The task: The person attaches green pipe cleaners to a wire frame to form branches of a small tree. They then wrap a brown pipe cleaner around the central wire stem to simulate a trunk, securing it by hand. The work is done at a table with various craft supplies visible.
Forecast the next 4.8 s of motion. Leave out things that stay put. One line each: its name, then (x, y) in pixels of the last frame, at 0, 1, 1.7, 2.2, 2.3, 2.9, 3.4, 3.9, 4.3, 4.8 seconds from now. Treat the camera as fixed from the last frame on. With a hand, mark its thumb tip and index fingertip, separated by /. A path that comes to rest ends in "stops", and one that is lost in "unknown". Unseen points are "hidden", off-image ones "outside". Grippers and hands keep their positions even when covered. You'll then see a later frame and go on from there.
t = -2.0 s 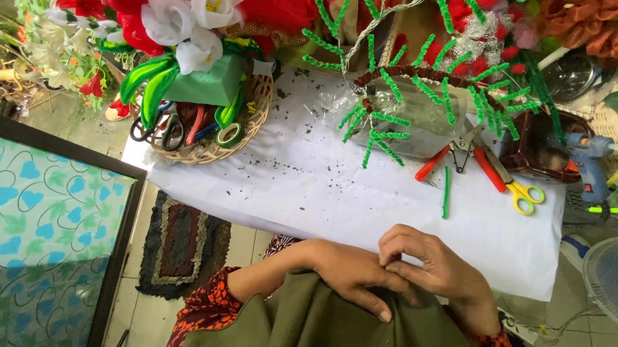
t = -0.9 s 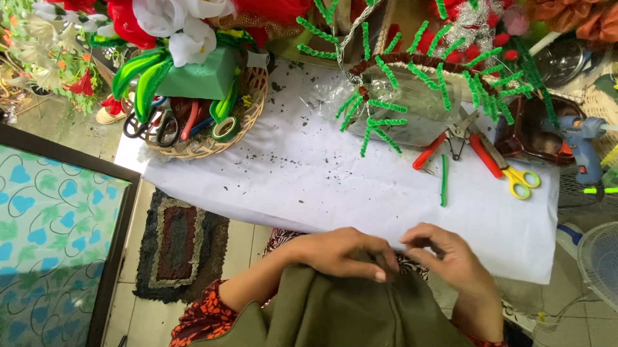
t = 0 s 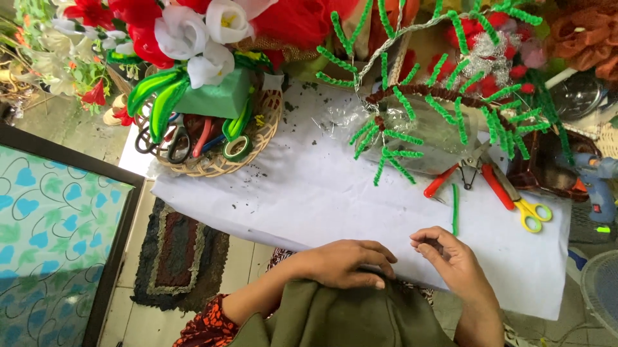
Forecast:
short green pipe cleaner: (455, 209) (455, 209) (455, 209) (455, 209) (455, 209) (455, 209) (454, 212) (478, 204) (483, 191) (535, 183)
left hand: (381, 286)/(392, 279) (362, 245)/(372, 239) (358, 226)/(364, 220) (351, 215)/(357, 210) (352, 211)/(357, 207) (320, 159)/(316, 144) (314, 148)/(309, 132) (311, 149)/(308, 135) (310, 151)/(306, 137) (313, 152)/(302, 136)
right hand: (419, 245)/(411, 240) (396, 233)/(390, 229) (400, 236)/(393, 231) (397, 227)/(390, 223) (397, 227)/(390, 223) (449, 221)/(445, 214) (447, 230)/(470, 222) (486, 228)/(488, 216) (489, 214)/(491, 205) (539, 214)/(545, 203)

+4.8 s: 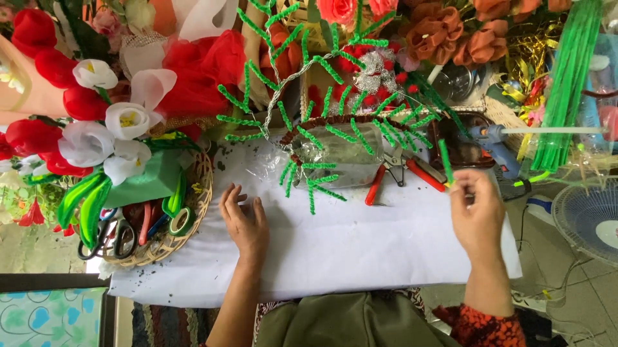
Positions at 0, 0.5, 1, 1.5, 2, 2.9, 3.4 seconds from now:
yellow-handled scissors: (455, 184) (455, 184) (455, 184) (455, 184) (455, 184) (455, 184) (450, 197)
left hand: (254, 198)/(238, 188) (259, 212)/(251, 202) (348, 345)/(374, 327) outside unknown
right hand: (457, 188)/(457, 178) (465, 97)/(458, 88) (330, 319)/(318, 312) (337, 317)/(331, 317) (355, 322)/(359, 325) (450, 211)/(449, 204) (453, 218)/(462, 198)

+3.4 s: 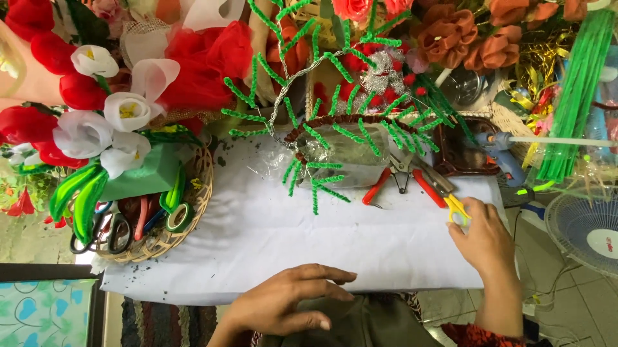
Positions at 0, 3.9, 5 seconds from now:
yellow-handled scissors: (452, 203) (417, 169) (417, 169)
long brown pipe cleaner: (604, 106) hidden (342, 261)
left hand: (330, 325)/(351, 298) (135, 273)/(128, 270) (321, 253)/(329, 251)
right hand: (454, 224)/(464, 205) (542, 221)/(526, 195) (347, 278)/(340, 264)

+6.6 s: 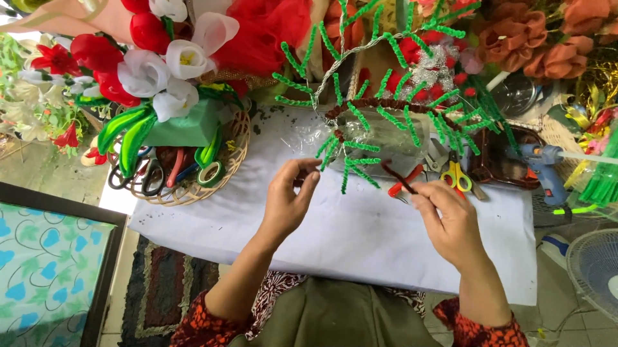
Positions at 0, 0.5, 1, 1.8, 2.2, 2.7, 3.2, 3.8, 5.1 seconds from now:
long brown pipe cleaner: (421, 200) (437, 186) (408, 191) (400, 213) (399, 218) (401, 235) (413, 216) (400, 209) (394, 178)
left hand: (318, 175)/(319, 165) (319, 152)/(317, 140) (347, 157)/(344, 146) (347, 165)/(347, 167) (350, 179)/(350, 186) (360, 200)/(355, 208) (332, 181)/(327, 168) (322, 163)/(316, 149) (340, 157)/(333, 129)
right hand: (417, 194)/(410, 190) (410, 161)/(403, 158) (391, 180)/(387, 174) (394, 205)/(386, 197) (395, 217)/(390, 209) (384, 225)/(377, 214) (403, 202)/(397, 199) (393, 179)/(390, 176) (373, 166)/(366, 161)

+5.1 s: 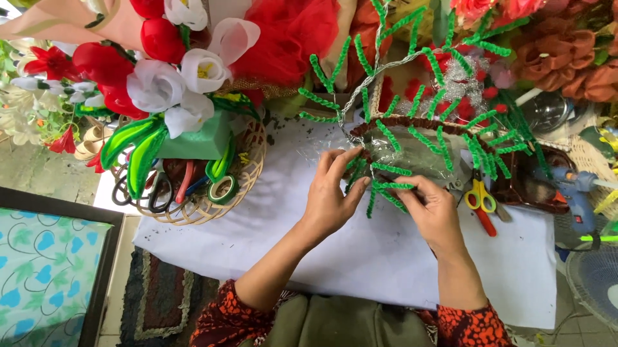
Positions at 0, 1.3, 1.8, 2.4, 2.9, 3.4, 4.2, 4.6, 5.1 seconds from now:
long brown pipe cleaner: (423, 204) (422, 197) (432, 205) (440, 188) (459, 207) (448, 209) (480, 170) (489, 148) (483, 164)
left hand: (366, 180)/(360, 149) (365, 177)/(363, 143) (364, 176)/(371, 146) (363, 176)/(372, 147) (365, 177)/(376, 151) (363, 176)/(376, 155) (361, 166)/(368, 161) stops
right hand: (399, 190)/(392, 183) (398, 180)/(397, 173) (415, 194)/(414, 191) (427, 180)/(417, 176) (396, 180)/(390, 179) (384, 174)/(378, 184) (382, 148)/(389, 164) (406, 199)/(403, 192) (413, 179)/(381, 181)

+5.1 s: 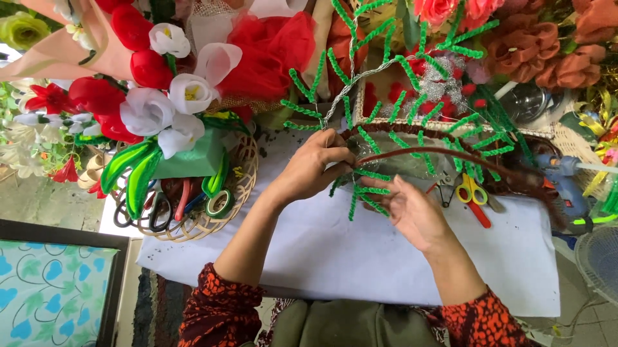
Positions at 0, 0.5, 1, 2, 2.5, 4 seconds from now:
long brown pipe cleaner: (462, 155) (451, 184) (421, 213) (430, 203) (407, 210) (440, 207)
right hand: (397, 176)/(368, 180) (376, 177)/(355, 178) (392, 181)/(372, 182) (391, 187)/(359, 175) (389, 190)/(366, 174) (357, 180)/(357, 177)

